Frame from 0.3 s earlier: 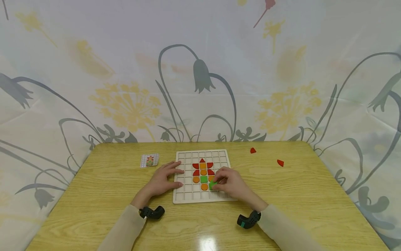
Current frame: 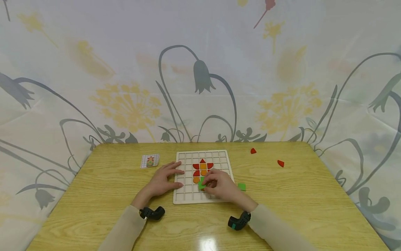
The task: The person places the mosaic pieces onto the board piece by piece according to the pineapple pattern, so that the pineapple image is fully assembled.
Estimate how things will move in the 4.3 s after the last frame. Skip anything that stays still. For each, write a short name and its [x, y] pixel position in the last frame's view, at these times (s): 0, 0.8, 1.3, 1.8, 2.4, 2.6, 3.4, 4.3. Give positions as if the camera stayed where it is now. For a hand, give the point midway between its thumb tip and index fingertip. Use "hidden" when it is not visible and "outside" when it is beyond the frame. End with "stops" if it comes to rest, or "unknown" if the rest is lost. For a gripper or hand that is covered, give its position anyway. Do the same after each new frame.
green square tile: [242, 187] [242, 187] [242, 187] [242, 187] [242, 187] [241, 186] [244, 184] [223, 186]
right hand: [205, 187] [199, 189] [200, 187] [220, 177] [242, 181] [243, 183] [244, 182] [225, 187]

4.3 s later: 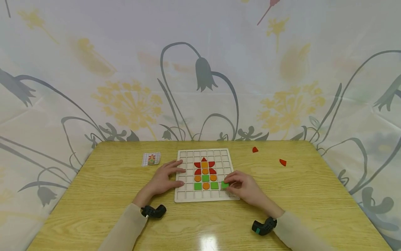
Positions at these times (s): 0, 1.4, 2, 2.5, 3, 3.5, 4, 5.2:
green square tile: [225, 185] [207, 194] stops
red quarter-circle tile: [283, 162] [283, 162] [283, 162] [283, 162] [282, 162] [282, 162] [285, 162] [270, 168]
right hand: [227, 185] [209, 195] [213, 191] [248, 164] [280, 157] [281, 160] [281, 160] [270, 165]

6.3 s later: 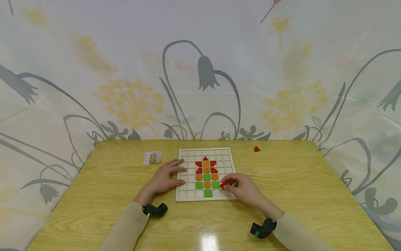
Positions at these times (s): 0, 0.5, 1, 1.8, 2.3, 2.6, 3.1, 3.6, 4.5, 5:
red quarter-circle tile: [224, 185] [218, 190] stops
red quarter-circle tile: [257, 149] [257, 149] [257, 149] [257, 149] [257, 149] [257, 149] [256, 149] [257, 154] [258, 155] [243, 160]
right hand: [224, 185] [219, 190] [217, 192] [222, 186] [246, 162] [258, 153] [257, 152] [257, 154] [258, 154] [243, 159]

